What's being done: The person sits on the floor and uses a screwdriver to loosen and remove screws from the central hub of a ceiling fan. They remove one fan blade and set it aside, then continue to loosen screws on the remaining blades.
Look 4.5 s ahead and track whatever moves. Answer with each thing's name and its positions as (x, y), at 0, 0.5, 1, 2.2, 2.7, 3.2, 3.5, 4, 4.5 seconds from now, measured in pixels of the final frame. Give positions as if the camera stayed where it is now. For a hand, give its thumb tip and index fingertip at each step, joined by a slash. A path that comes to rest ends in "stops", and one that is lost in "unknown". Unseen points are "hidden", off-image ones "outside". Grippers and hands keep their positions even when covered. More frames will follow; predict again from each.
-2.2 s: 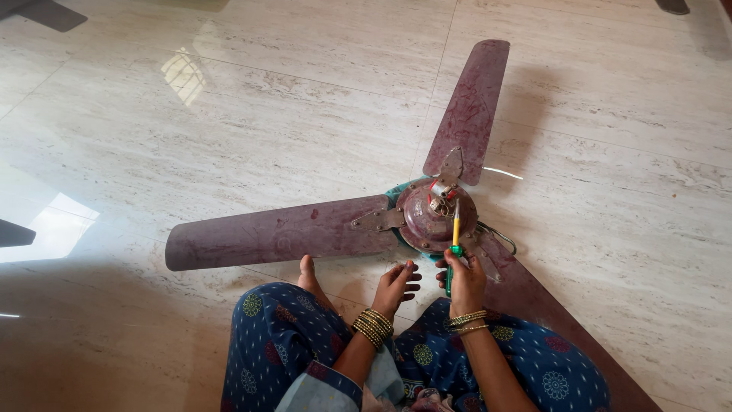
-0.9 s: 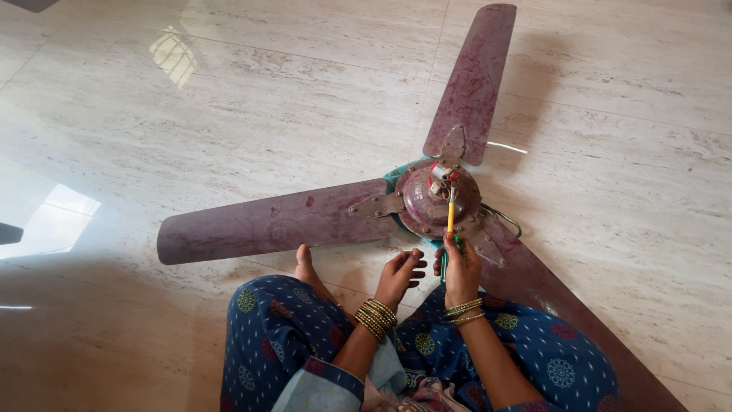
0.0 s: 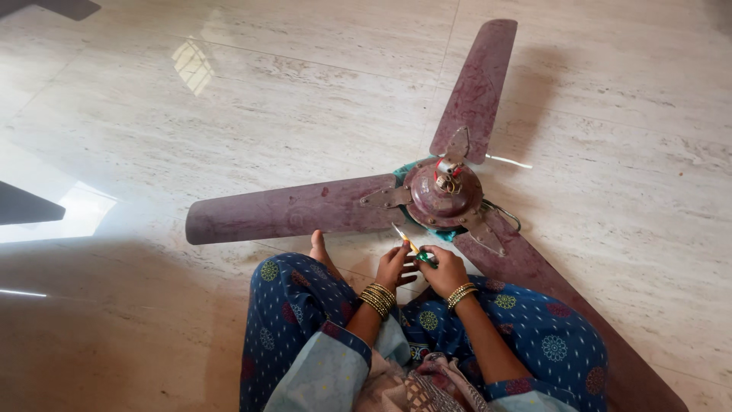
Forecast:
green and yellow screwdriver: (416, 251) (460, 235) (494, 226) (448, 202) (447, 203) (443, 202) (443, 202) (435, 197) (431, 194)
left hand: (407, 242)/(412, 250) (418, 263)/(411, 264) (427, 268)/(420, 267) (401, 201)/(401, 195) (398, 193)/(396, 188) (420, 200)/(420, 190) (420, 200)/(421, 190) (434, 213)/(421, 166) (434, 207)/(435, 201)
right hand: (417, 261)/(422, 249) (464, 239)/(472, 234) (503, 227)/(522, 218) (458, 194)/(471, 185) (455, 195)/(465, 185) (449, 195)/(457, 185) (447, 194)/(457, 186) (426, 194)/(429, 181) (442, 159)/(433, 173)

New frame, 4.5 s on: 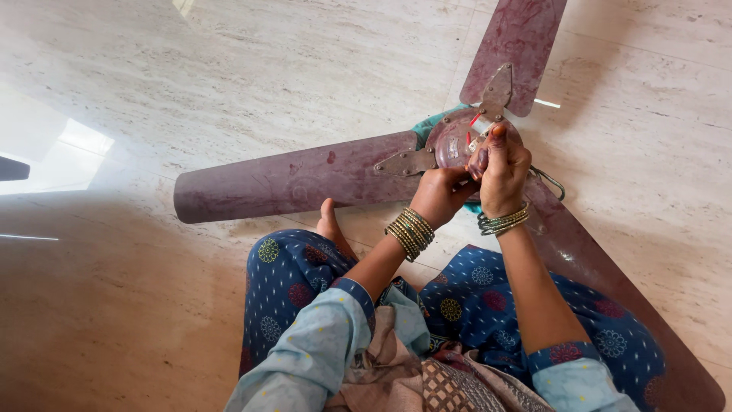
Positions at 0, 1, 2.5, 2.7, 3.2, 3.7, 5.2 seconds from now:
green and yellow screwdriver: (476, 172) (470, 175) (562, 178) (563, 168) (572, 155) (547, 173) (533, 173)
left hand: (477, 185)/(477, 177) (470, 190)/(469, 179) (469, 243)/(455, 185) (466, 244)/(453, 186) (468, 242)/(449, 186) (468, 237)/(450, 183) (471, 265)/(459, 261)
right hand: (500, 131)/(482, 146) (475, 137)/(468, 155) (605, 155)/(625, 150) (610, 161)/(629, 151) (611, 161)/(625, 160) (563, 186)/(564, 182) (546, 192)/(534, 188)

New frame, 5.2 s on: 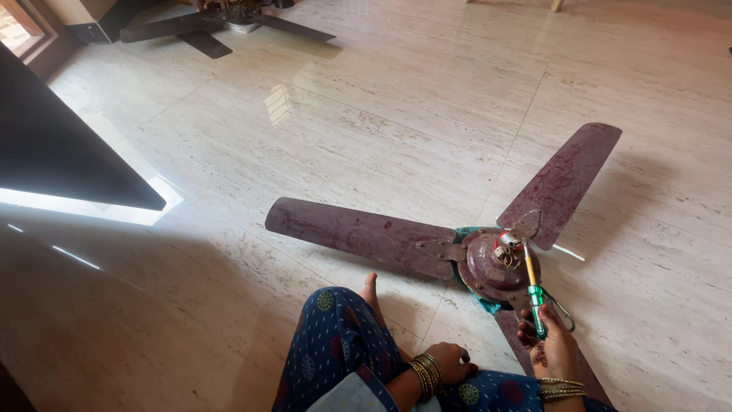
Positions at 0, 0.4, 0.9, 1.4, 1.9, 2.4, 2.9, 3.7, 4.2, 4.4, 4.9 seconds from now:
green and yellow screwdriver: (534, 292) (524, 284) (510, 286) (534, 294) (518, 285) (511, 289) (513, 283) (507, 285) stops
right hand: (544, 309)/(535, 306) (530, 304)/(522, 300) (509, 297)/(501, 297) (528, 301)/(519, 300) (511, 296)/(513, 299) (500, 296)/(521, 296) (519, 291)/(506, 293) (511, 290)/(504, 297) (505, 292)/(502, 297) (506, 293)/(502, 296) (515, 290)/(505, 300)

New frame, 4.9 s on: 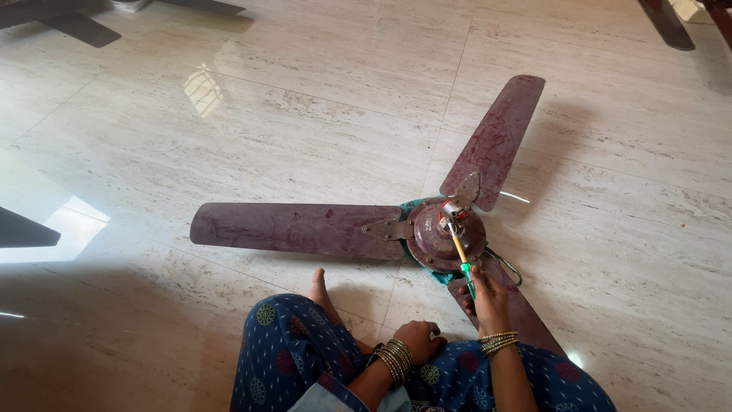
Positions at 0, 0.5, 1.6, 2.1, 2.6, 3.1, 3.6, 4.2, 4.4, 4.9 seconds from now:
green and yellow screwdriver: (464, 264) (533, 264) (497, 266) (495, 266) (495, 265) (496, 264) (496, 265) (495, 263) (495, 264) (487, 258)
left hand: (445, 341)/(435, 335) (445, 338)/(436, 332) (445, 341)/(437, 335) (445, 340)/(436, 334) (445, 340)/(436, 333) (444, 341)/(436, 334) (444, 341)/(436, 334) (445, 340)/(436, 334) (444, 340)/(436, 333) (464, 274)/(467, 246)
right hand: (472, 266)/(464, 276) (534, 276)/(552, 271) (504, 270)/(518, 255) (503, 270)/(516, 253) (502, 269)/(515, 253) (505, 269)/(517, 253) (504, 268)/(517, 252) (503, 268)/(514, 253) (504, 267)/(515, 251) (493, 253)/(505, 238)

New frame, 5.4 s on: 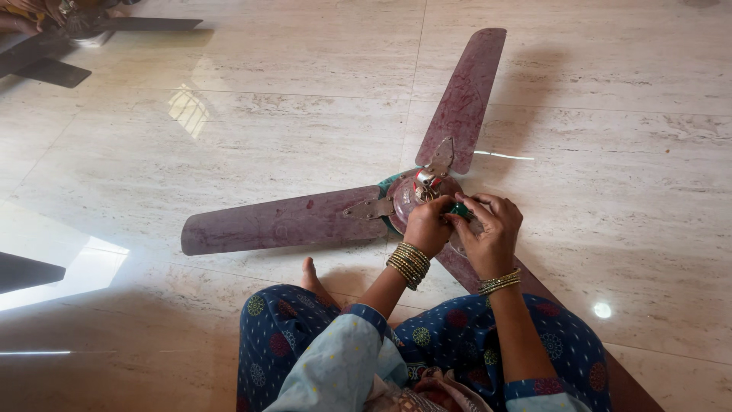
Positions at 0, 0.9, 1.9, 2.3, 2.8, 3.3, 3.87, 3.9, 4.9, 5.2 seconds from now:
green and yellow screwdriver: (455, 211) (451, 213) (451, 215) (450, 213) (454, 215) (455, 215) (446, 220) (443, 217) (395, 265) (395, 267)
left hand: (454, 215)/(458, 201) (462, 220)/(458, 201) (463, 217)/(457, 204) (463, 216)/(453, 204) (459, 224)/(464, 198) (462, 220)/(455, 209) (456, 223)/(447, 207) (453, 220)/(444, 206) (393, 243)/(392, 248) (392, 245)/(391, 249)
right hand: (454, 213)/(460, 197) (458, 209)/(466, 193) (459, 208)/(466, 193) (459, 210)/(465, 196) (458, 210)/(465, 195) (461, 211)/(469, 198) (457, 212)/(465, 198) (458, 211)/(465, 199) (437, 231)/(442, 227) (439, 231)/(438, 226)

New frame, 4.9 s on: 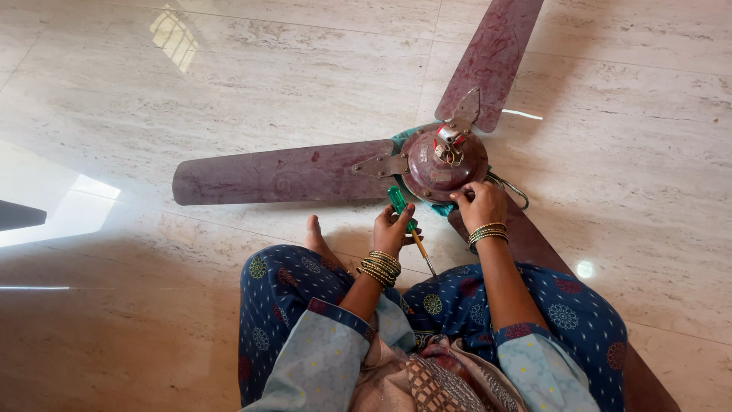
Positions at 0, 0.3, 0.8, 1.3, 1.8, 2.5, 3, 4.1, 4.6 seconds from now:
green and yellow screwdriver: (412, 229) (411, 230) (408, 229) (404, 228) (356, 212) (348, 211) (484, 184) (509, 178) (504, 180)
small metal screw: (464, 192) (464, 192) (462, 195) (462, 196) (429, 217) (385, 243) stops
left hand: (411, 206)/(408, 210) (410, 208)/(407, 212) (407, 207)/(405, 211) (400, 206)/(397, 211) (344, 190)/(347, 191) (340, 194)/(338, 189) (442, 251)/(421, 213) (468, 276)/(454, 228) (468, 276)/(454, 228)
right hand: (458, 194)/(464, 191) (461, 195)/(460, 189) (461, 196)/(463, 193) (464, 198)/(460, 193) (430, 210)/(431, 205) (394, 218)/(395, 210) (502, 183)/(513, 167) (523, 174)/(543, 160) (520, 175)/(537, 162)

